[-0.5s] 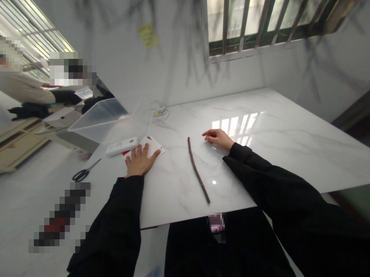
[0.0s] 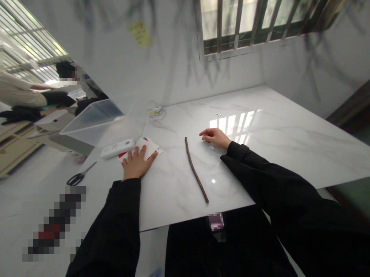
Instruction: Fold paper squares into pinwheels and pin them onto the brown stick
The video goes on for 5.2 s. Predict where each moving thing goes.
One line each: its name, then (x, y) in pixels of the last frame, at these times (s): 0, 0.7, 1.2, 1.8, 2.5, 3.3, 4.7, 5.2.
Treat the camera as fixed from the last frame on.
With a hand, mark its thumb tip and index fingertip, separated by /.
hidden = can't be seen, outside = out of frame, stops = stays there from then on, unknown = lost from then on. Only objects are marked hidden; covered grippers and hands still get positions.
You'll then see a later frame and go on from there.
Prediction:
stack of colored paper squares: (142, 150) (143, 149) (142, 151) (141, 150) (190, 133) (246, 112) (245, 110) (239, 111)
left hand: (156, 152)/(145, 146) (153, 155)/(143, 144) (154, 156)/(149, 145) (138, 161)/(133, 142) (186, 134)/(184, 133) (188, 137)/(186, 131) (198, 136)/(201, 135) (197, 135)/(200, 134)

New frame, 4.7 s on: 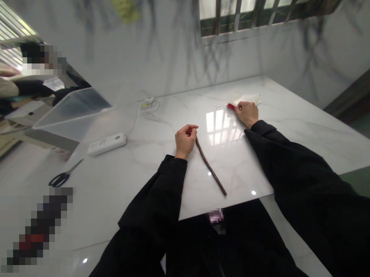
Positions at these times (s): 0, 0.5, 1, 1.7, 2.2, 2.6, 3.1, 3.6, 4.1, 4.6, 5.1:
cream paper square: hidden hidden (188, 116) (190, 125) (197, 124) (197, 126) (198, 126) (199, 128) (199, 128) stops
left hand: (195, 130)/(198, 129) (194, 129)/(197, 128) (192, 121)/(196, 121) (185, 125)/(185, 123) (190, 128)/(184, 124) (190, 126)/(186, 124) (193, 128)/(188, 123) (197, 130)/(194, 126) (199, 131)/(198, 128) (201, 131)/(200, 132) (202, 132)/(200, 134)
right hand: (233, 107)/(237, 110) (247, 98)/(244, 105) (201, 128)/(194, 127) (204, 123)/(208, 123) (210, 122)/(215, 126) (206, 123)/(214, 126) (205, 123)/(208, 125) (203, 127)/(205, 132) (203, 129)/(203, 131) (202, 130)/(204, 133) (206, 121)/(210, 129)

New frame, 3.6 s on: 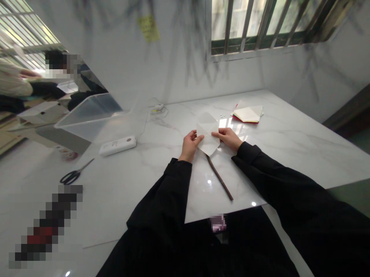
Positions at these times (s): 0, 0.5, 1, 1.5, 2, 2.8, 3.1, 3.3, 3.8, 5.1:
left hand: (205, 136)/(202, 132) (208, 136)/(206, 134) (209, 136)/(207, 137) (210, 138)/(207, 139) (204, 133)/(203, 134) (209, 136)/(207, 138) (209, 136)/(207, 139) (209, 136)/(206, 139) (202, 136)/(200, 125) (208, 136)/(200, 129)

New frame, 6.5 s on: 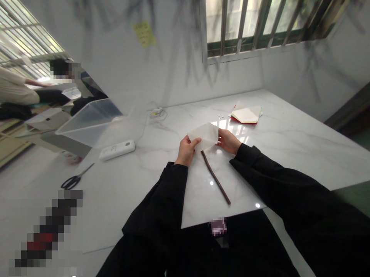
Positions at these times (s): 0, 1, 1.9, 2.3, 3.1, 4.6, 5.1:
right hand: (213, 127)/(211, 132) (208, 134)/(208, 137) (206, 138)/(207, 141) (206, 138)/(206, 140) (210, 134)/(209, 135) (218, 118)/(219, 118) (225, 115)/(225, 115)

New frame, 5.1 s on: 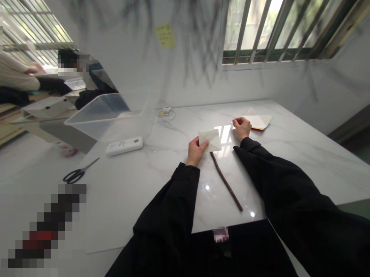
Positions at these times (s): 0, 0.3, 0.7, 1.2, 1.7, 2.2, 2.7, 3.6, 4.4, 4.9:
small metal pin: (231, 122) (231, 125) (227, 128) (225, 132) (224, 132) (223, 132) (219, 130) hidden hidden hidden
right hand: (234, 120)/(234, 120) (233, 120)/(233, 122) (227, 129)/(229, 128) (226, 133)/(226, 133) (225, 133)/(226, 134) (224, 134)/(225, 134) (221, 134)/(222, 137) (212, 143)/(213, 143) (211, 142)/(213, 142) (211, 141)/(213, 137)

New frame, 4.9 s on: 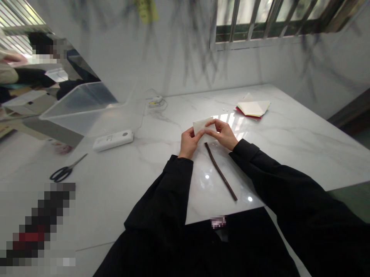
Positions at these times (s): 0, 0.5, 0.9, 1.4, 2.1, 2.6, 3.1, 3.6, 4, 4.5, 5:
cream paper square: (203, 127) (205, 127) (205, 128) (205, 129) (205, 129) (205, 130) (205, 129) (204, 128) (207, 130) (223, 128) (218, 133)
brown stick: (220, 172) (220, 172) (220, 172) (220, 172) (220, 172) (220, 172) (220, 172) (220, 172) (220, 172) (208, 170) (194, 157)
left hand: (205, 129)/(204, 126) (206, 129)/(204, 127) (205, 128)/(205, 128) (205, 128)/(204, 129) (206, 129)/(204, 129) (206, 129)/(204, 129) (205, 129)/(204, 129) (205, 129)/(204, 129) (202, 126)/(204, 129) (204, 140)/(203, 129) (210, 136)/(209, 130)
right hand: (204, 131)/(207, 127) (205, 131)/(208, 114) (205, 131)/(209, 117) (205, 131)/(208, 118) (205, 132)/(210, 120) (204, 132)/(208, 124) (204, 132)/(207, 127) (207, 128)/(207, 124) (207, 131)/(206, 128) (224, 130)/(221, 127) (220, 130)/(220, 130)

